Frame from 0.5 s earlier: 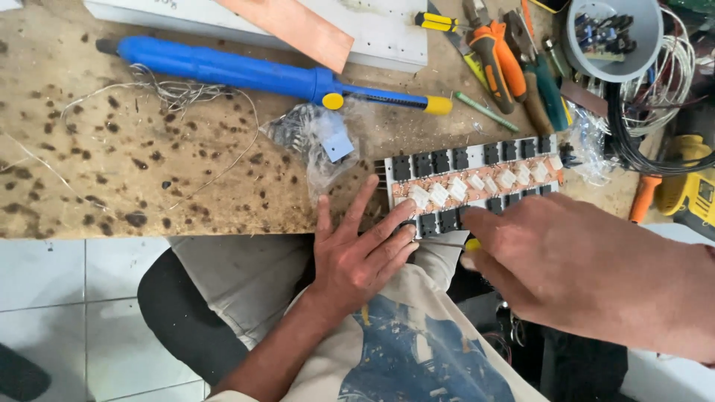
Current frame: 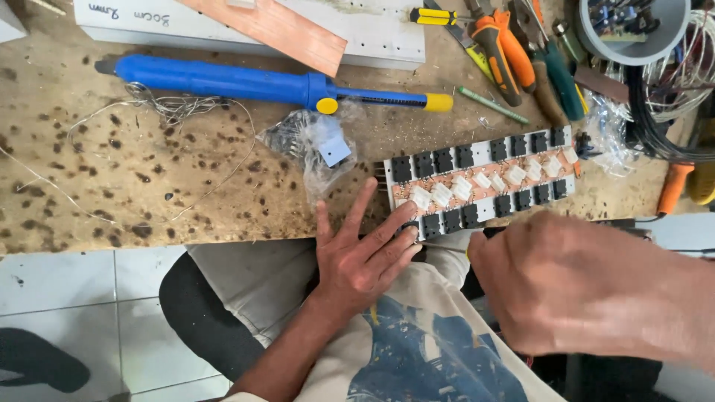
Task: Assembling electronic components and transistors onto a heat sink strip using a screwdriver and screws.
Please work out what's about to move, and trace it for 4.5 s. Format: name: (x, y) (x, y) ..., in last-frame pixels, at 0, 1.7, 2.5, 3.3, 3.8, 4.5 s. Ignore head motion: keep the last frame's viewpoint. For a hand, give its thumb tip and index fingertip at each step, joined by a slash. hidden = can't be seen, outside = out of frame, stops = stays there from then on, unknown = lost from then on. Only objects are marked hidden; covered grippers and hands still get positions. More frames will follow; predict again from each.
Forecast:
yellow and black screwdriver: (468, 250) hidden hidden hidden hidden (511, 246)
left hand: (418, 240)/(417, 233) (415, 258)/(424, 240) (401, 267)/(403, 247) (404, 260)/(405, 238) (404, 261)/(403, 239) (421, 231)/(379, 146)

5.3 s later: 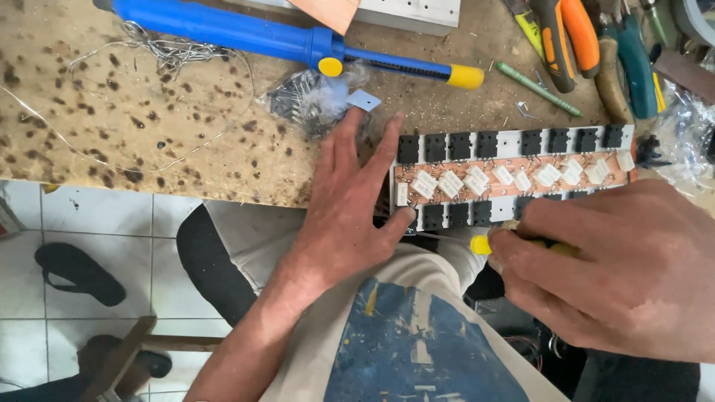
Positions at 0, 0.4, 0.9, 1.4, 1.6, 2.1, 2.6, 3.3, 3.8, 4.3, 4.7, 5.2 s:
yellow and black screwdriver: (487, 245) (467, 256) (480, 243) (448, 261) (465, 257) (450, 251) (466, 245) (653, 15) (649, 13) stops
heat sink strip with transistors and circuit board: (512, 178) (512, 178) (512, 178) (512, 178) (512, 178) (512, 178) (512, 178) (512, 178) (512, 178) (512, 178) (544, 177) (540, 168)
left hand: (411, 213)/(398, 115) (412, 209)/(396, 113) (409, 213)/(396, 117) (410, 212)/(393, 114) (410, 211)/(395, 116) (408, 212)/(392, 114) (410, 209)/(397, 114) (424, 214)/(417, 118) (406, 220)/(400, 172) (432, 230)/(428, 160) (440, 226)/(432, 144) (413, 210)/(413, 126)
right hand: (526, 294)/(492, 247) (501, 342)/(462, 282) (494, 268)/(520, 296) (490, 317)/(458, 278) (494, 276)/(508, 294) (479, 321)/(470, 258) (494, 279)/(516, 293) (645, 15)/(647, 34) unknown

